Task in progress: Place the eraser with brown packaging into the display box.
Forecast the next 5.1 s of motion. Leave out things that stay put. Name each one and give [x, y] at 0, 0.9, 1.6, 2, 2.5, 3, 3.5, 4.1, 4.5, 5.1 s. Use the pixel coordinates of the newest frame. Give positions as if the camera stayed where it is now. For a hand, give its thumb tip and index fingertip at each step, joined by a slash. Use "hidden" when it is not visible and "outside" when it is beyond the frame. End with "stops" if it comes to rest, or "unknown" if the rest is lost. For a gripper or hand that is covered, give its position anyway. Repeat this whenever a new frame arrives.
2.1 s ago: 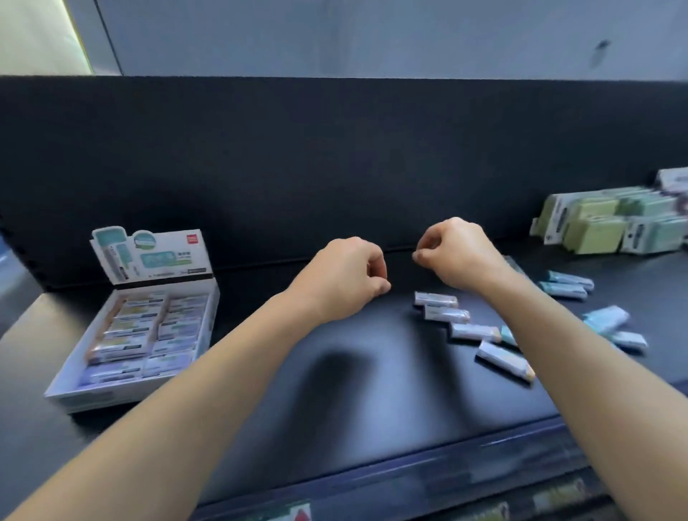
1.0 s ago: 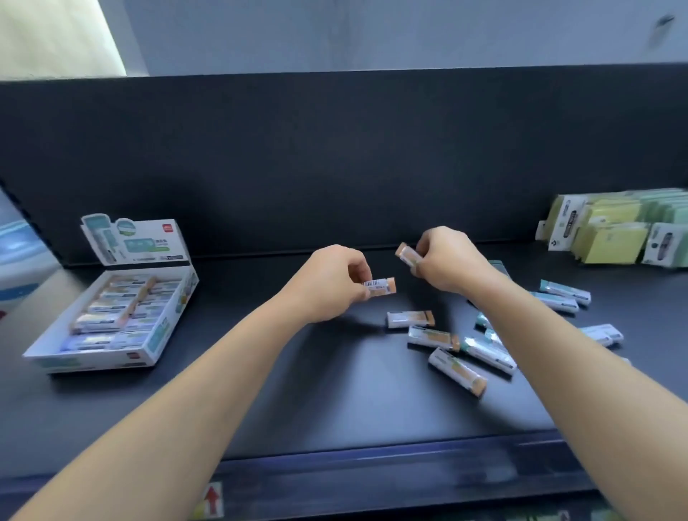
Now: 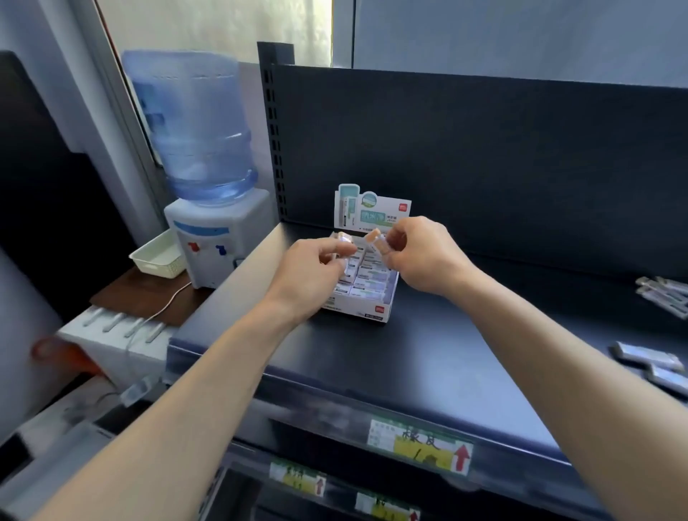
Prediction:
brown-wrapped eraser: [343, 242] [350, 268] [328, 287] hidden hidden hidden hidden hidden hidden hidden
brown-wrapped eraser: [380, 243] [357, 251] [332, 274] hidden hidden hidden hidden hidden hidden hidden
brown-wrapped eraser: [648, 356] [648, 356] [648, 356] [648, 356] [648, 356] [656, 359] [586, 302] [370, 239] [380, 259] [380, 262]
brown-wrapped eraser: [669, 379] [669, 379] [669, 379] [669, 379] [669, 379] [676, 385] [621, 326] [403, 220] [383, 238] [382, 245]
left hand: [341, 256]/[355, 244] [355, 284]/[353, 279] [289, 259]/[322, 269] [338, 236]/[362, 243] [556, 290]/[579, 304] [648, 357]/[638, 344] [571, 309]/[571, 301] [369, 241]/[362, 232] [375, 259]/[371, 251] [375, 256]/[375, 251]
right hand: [370, 235]/[386, 251] [361, 257]/[362, 256] [338, 274]/[334, 272] [381, 239]/[370, 243] [630, 322]/[624, 321] outside [642, 337]/[646, 333] [404, 224]/[406, 216] [390, 233]/[385, 231] [390, 235]/[378, 231]

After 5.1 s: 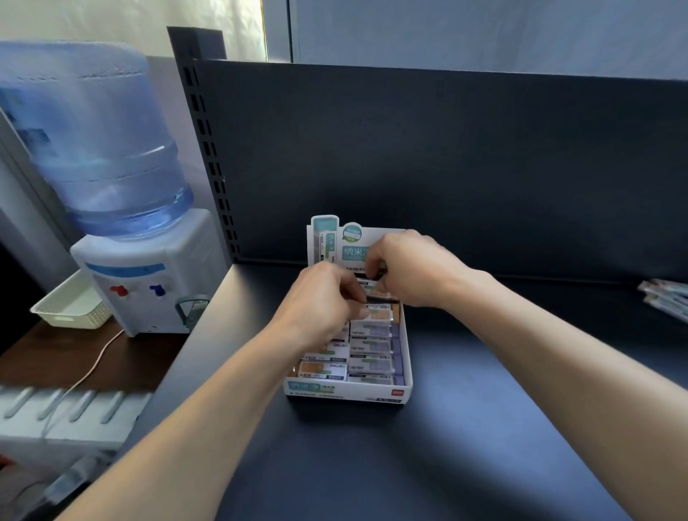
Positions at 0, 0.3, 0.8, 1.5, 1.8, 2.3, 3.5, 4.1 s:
brown-wrapped eraser: [668, 307] [668, 307] [668, 307] [668, 307] [668, 307] [668, 307] [640, 315] [644, 318]
brown-wrapped eraser: [670, 287] [670, 287] [670, 287] [670, 287] [670, 287] [670, 287] [674, 290] [674, 261]
left hand: [369, 306]/[369, 301] [366, 300]/[373, 296] [359, 290]/[367, 286] [683, 326]/outside outside outside [669, 333]/[651, 326] outside/[676, 315]
right hand: [384, 276]/[367, 271] [380, 276]/[365, 275] [396, 263]/[378, 265] outside outside outside outside outside

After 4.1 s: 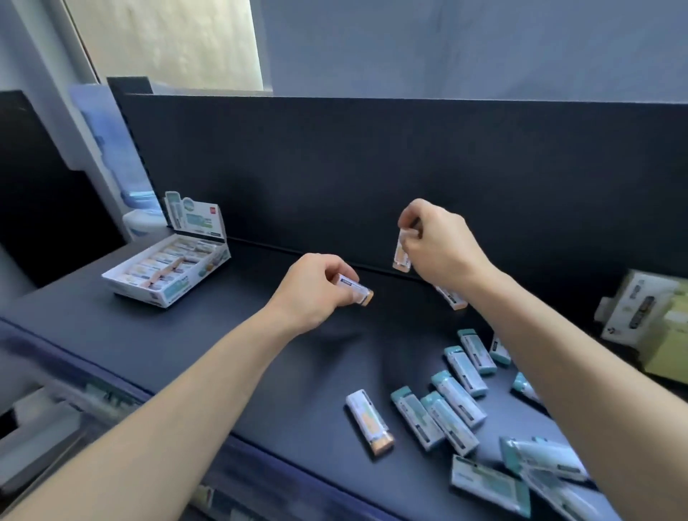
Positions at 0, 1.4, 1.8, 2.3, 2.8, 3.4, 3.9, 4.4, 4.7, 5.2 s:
brown-wrapped eraser: [354, 289] [173, 261] [183, 269] [186, 275] hidden hidden hidden hidden hidden hidden
brown-wrapped eraser: [404, 249] [187, 237] [187, 252] [190, 261] hidden hidden hidden hidden hidden hidden
brown-wrapped eraser: [451, 297] [451, 297] [451, 297] [451, 297] [451, 297] [451, 297] [451, 297] [461, 302] [445, 307] [412, 317]
left hand: [364, 293]/[358, 285] [164, 255]/[150, 246] [171, 262]/[159, 254] [169, 261]/[154, 263] [213, 237]/[212, 238] [395, 354]/[392, 355] [425, 328]/[428, 328] [463, 297]/[456, 296] [451, 307]/[459, 313] [405, 330]/[406, 323]
right hand: [415, 227]/[401, 225] [182, 232]/[174, 219] [181, 247]/[177, 240] [197, 251]/[187, 253] [232, 230]/[235, 237] [486, 336]/[480, 341] [541, 352]/[532, 357] [584, 368]/[576, 374] [567, 365]/[561, 369] [426, 375]/[420, 370]

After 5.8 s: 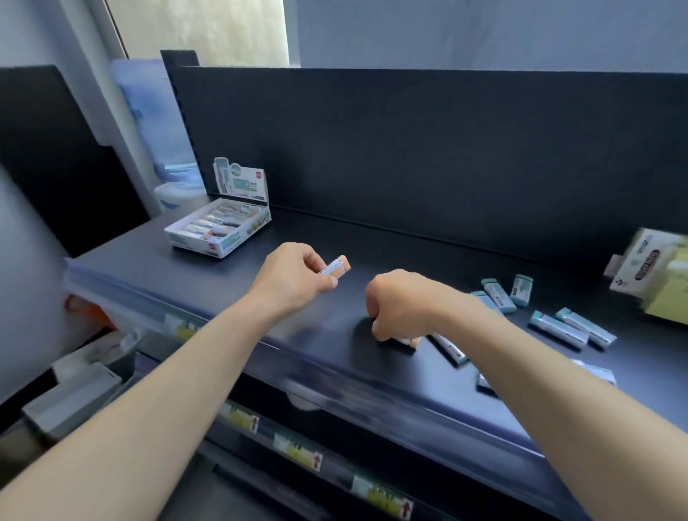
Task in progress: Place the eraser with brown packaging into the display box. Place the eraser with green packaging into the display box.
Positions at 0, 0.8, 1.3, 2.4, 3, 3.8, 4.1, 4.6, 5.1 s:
brown-wrapped eraser: [335, 267] [192, 218] [207, 229] [206, 231] hidden hidden hidden hidden hidden
brown-wrapped eraser: [404, 341] [219, 204] [222, 214] [209, 223] hidden hidden hidden hidden hidden
green-wrapped eraser: [448, 348] [448, 348] [448, 348] [448, 348] [448, 348] [422, 328] [370, 292] [238, 211] [195, 205]
green-wrapped eraser: [476, 344] [476, 344] [476, 344] [476, 344] [476, 344] [467, 344] [421, 319] [271, 204] [227, 186]
left hand: [335, 280]/[324, 278] [194, 217]/[180, 210] [203, 224]/[195, 213] [205, 214]/[197, 210] [363, 278]/[366, 283] [417, 337]/[413, 318] [363, 302]/[365, 293] [243, 214]/[235, 210] [202, 206]/[188, 197]
right hand: [381, 328]/[382, 320] [216, 198]/[218, 183] [210, 201]/[212, 190] [225, 211]/[222, 212] [416, 270]/[409, 273] [477, 335]/[479, 340] [417, 318]/[426, 315] [265, 196]/[272, 194] [228, 195]/[228, 181]

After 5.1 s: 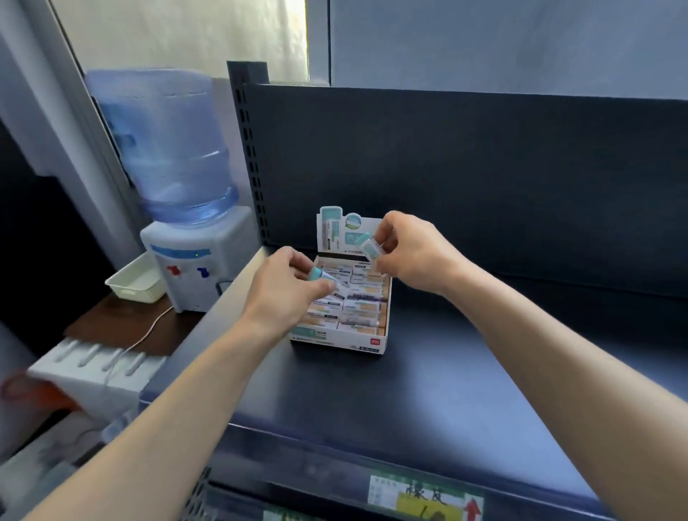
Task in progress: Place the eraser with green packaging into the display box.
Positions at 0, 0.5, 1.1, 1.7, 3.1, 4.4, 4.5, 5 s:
green-wrapped eraser: [373, 251] [354, 243] [330, 259] [330, 260] hidden hidden hidden hidden
green-wrapped eraser: hidden hidden hidden hidden outside [329, 279] stops
green-wrapped eraser: hidden hidden hidden hidden outside [375, 257] [372, 261] [342, 275]
left hand: [338, 281]/[315, 271] [326, 271]/[313, 264] [330, 264]/[318, 266] [335, 259]/[317, 259] outside [328, 283]/[319, 272] [330, 285]/[319, 275] [319, 277]/[321, 271]
right hand: [374, 263]/[375, 244] [359, 254]/[353, 238] [351, 254]/[338, 254] [358, 248]/[344, 250] outside [389, 257]/[378, 250] [384, 263]/[377, 254] [360, 284]/[355, 270]

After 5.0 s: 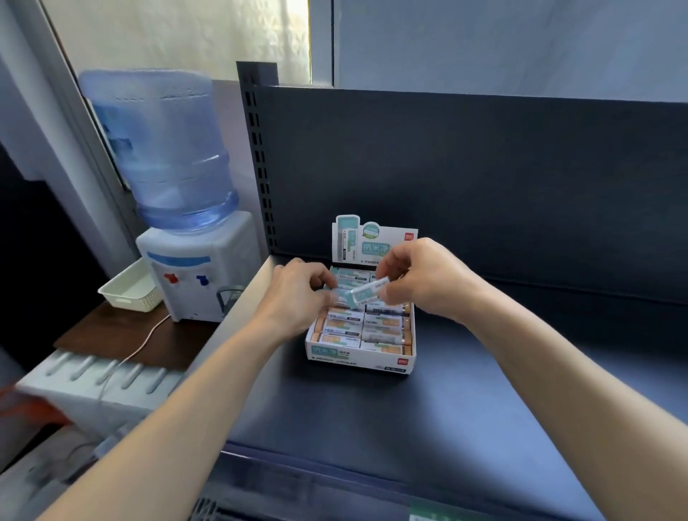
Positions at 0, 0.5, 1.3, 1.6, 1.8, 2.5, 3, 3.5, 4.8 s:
green-wrapped eraser: [368, 291] [348, 307] [351, 313] hidden hidden hidden hidden hidden hidden
green-wrapped eraser: outside outside outside outside outside outside [547, 334] [327, 306] hidden
green-wrapped eraser: outside outside outside outside outside outside [576, 313] [366, 296] hidden
left hand: [336, 290]/[337, 283] [313, 284]/[324, 283] [590, 326]/[609, 335] outside outside outside [549, 354]/[545, 362] [340, 320]/[324, 307] [361, 283]/[373, 285]
right hand: [383, 298]/[378, 284] [358, 305]/[359, 299] [607, 333]/[596, 333] outside outside outside [591, 322]/[587, 314] [374, 298]/[370, 292] [427, 293]/[408, 295]

